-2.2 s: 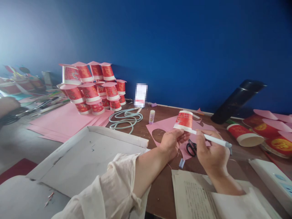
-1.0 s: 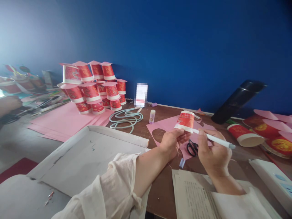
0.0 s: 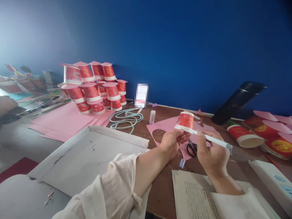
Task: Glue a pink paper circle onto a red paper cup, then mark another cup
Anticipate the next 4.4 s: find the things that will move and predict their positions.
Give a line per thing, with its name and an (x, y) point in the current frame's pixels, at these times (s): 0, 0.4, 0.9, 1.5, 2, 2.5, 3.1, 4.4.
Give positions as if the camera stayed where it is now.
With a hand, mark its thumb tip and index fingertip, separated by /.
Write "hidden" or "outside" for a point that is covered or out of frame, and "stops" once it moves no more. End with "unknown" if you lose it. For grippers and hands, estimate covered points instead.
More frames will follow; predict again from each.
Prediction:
white marker pen: (212, 139) (214, 139) (212, 139) (212, 138) (209, 137) (208, 138) (205, 138) (214, 138)
left hand: (183, 130)/(185, 130) (183, 131)/(186, 129) (184, 130)/(186, 129) (184, 131)/(186, 130) (184, 131)/(187, 131) (187, 131)/(187, 131) (192, 131)/(189, 135) (190, 130)/(188, 133)
right hand: (200, 132)/(198, 133) (202, 133)/(201, 132) (199, 133)/(197, 133) (199, 132)/(198, 132) (198, 133)/(196, 131) (196, 133)/(194, 131) (194, 134)/(191, 131) (201, 133)/(198, 130)

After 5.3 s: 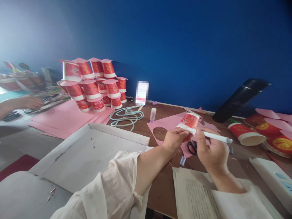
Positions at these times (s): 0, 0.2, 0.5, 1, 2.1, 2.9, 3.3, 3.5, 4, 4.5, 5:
white marker pen: (211, 135) (211, 135) (211, 135) (212, 135) (212, 135) (213, 135) (217, 135) (213, 135) (212, 134) (211, 134) (216, 135)
right hand: (199, 131)/(196, 130) (199, 131)/(197, 130) (199, 131)/(197, 130) (199, 131)/(197, 130) (200, 130)/(197, 131) (200, 130)/(198, 131) (205, 130)/(202, 127) (200, 130)/(198, 130) (200, 130)/(198, 130) (200, 130)/(197, 129) (203, 130)/(201, 129)

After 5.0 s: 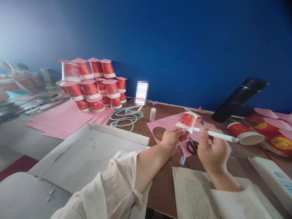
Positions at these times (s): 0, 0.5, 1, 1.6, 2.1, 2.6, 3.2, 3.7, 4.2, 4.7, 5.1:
red paper cup: (187, 122) (187, 120) (187, 121) (187, 119) (187, 119) (188, 120) (187, 119) (187, 119) (187, 119) (197, 122) (195, 123)
white marker pen: (215, 134) (213, 133) (212, 134) (217, 135) (213, 134) (215, 134) (215, 134) (214, 134) (220, 135) (210, 133) (206, 132)
left hand: (190, 128)/(187, 130) (190, 128)/(185, 130) (191, 128)/(187, 130) (187, 127)/(185, 129) (187, 127)/(185, 129) (187, 128)/(185, 130) (185, 127)/(185, 128) (185, 127)/(184, 128) (183, 127)/(185, 127) (187, 130)/(190, 131) (191, 131)/(194, 133)
right hand: (202, 130)/(200, 129) (200, 130)/(198, 129) (200, 130)/(198, 130) (205, 130)/(202, 128) (201, 130)/(198, 129) (202, 129)/(199, 128) (203, 129)/(200, 128) (201, 130)/(199, 129) (209, 129)/(206, 124) (201, 124)/(202, 122) (199, 125)/(200, 123)

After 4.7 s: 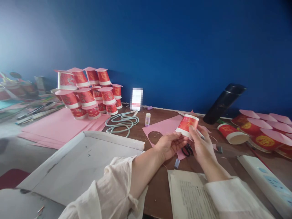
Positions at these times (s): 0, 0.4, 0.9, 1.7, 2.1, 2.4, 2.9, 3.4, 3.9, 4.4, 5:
red paper cup: (188, 125) (186, 126) (178, 122) stops
right hand: (191, 126)/(193, 124) (189, 128)/(192, 126) (189, 134)/(187, 129) (188, 134)/(185, 132) (188, 133)/(184, 131) (189, 133)/(185, 131) (189, 133)/(186, 131) (188, 133)/(186, 130) (193, 132)/(189, 128) (190, 132)/(187, 130) (189, 132)/(187, 129)

